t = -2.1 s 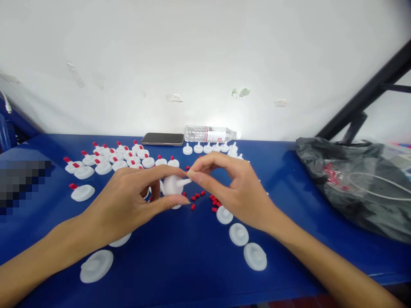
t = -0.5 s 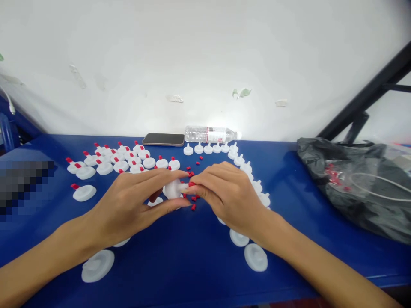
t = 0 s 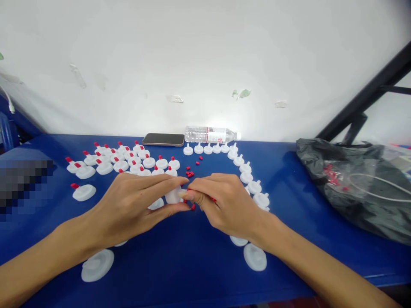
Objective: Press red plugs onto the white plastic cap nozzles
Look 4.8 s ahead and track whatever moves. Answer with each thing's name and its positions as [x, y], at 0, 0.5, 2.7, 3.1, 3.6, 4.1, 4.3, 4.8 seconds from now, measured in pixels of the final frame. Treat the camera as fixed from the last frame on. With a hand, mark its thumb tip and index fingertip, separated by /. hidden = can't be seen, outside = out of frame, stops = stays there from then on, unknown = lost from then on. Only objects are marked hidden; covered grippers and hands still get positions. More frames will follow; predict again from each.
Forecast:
white plastic nozzle cap: [174, 195] [212, 168] hidden hidden hidden hidden hidden hidden
white plastic nozzle cap: hidden [131, 213] [164, 177] [172, 188] [174, 182] [173, 187] stops
small red plug: [202, 169] [210, 159] hidden hidden hidden hidden hidden [220, 169]
small red plug: hidden hidden [193, 174] [191, 178] [190, 177] [189, 186] [188, 187] [187, 189]
left hand: [182, 206]/[190, 187] [160, 170]/[159, 174] [173, 181]/[171, 178] [178, 194]/[184, 181] [175, 190]/[188, 166] [170, 193]/[189, 176] [168, 191]/[189, 175] [167, 192]/[187, 179]
right hand: [185, 192]/[191, 205] [213, 162]/[230, 177] [200, 174]/[193, 176] [185, 184]/[188, 181] [189, 181]/[189, 183] [187, 188]/[192, 198] [187, 187]/[191, 197] [189, 188]/[192, 200]

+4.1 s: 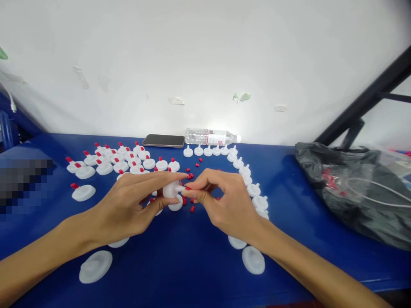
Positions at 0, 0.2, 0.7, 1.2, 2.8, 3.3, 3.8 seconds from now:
white plastic nozzle cap: [172, 189] [171, 190] [170, 192] [172, 194] [198, 184] stops
white plastic nozzle cap: [95, 267] [95, 267] [95, 267] [95, 267] [95, 267] [133, 255] [164, 245]
left hand: [169, 195]/[188, 178] [167, 193]/[188, 177] [166, 193]/[186, 181] [176, 196]/[186, 192] unknown
right hand: [186, 190]/[190, 200] [186, 189]/[190, 199] [188, 190]/[191, 202] [190, 191]/[186, 202] [195, 198]/[197, 200] [199, 198]/[200, 201] [195, 188]/[195, 189]

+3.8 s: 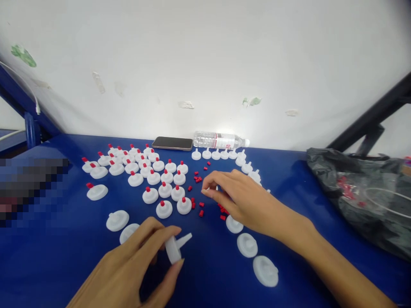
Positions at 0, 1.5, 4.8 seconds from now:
white plastic nozzle cap: [175, 248] [177, 233] [236, 188]
small red plug: hidden [191, 218] [240, 185]
left hand: [176, 256]/[178, 228] [179, 245]/[182, 217] unknown
right hand: [206, 191]/[205, 192] [187, 224]/[184, 221] [193, 217]/[188, 221]

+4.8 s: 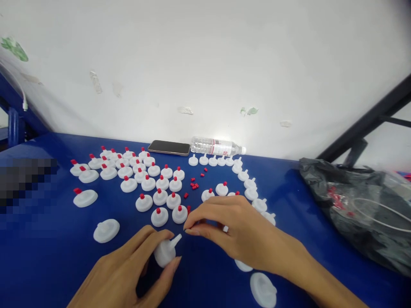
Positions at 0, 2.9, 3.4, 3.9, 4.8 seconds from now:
white plastic nozzle cap: [106, 230] [106, 230] [139, 241] [167, 250] [164, 238]
small red plug: [186, 229] hidden [236, 180] stops
small red plug: hidden [198, 213] [198, 213] [193, 218] [183, 230]
right hand: [190, 229]/[185, 233] [235, 174]/[244, 187] [203, 204]/[205, 204] [205, 204]/[200, 210] [177, 238]/[184, 238]

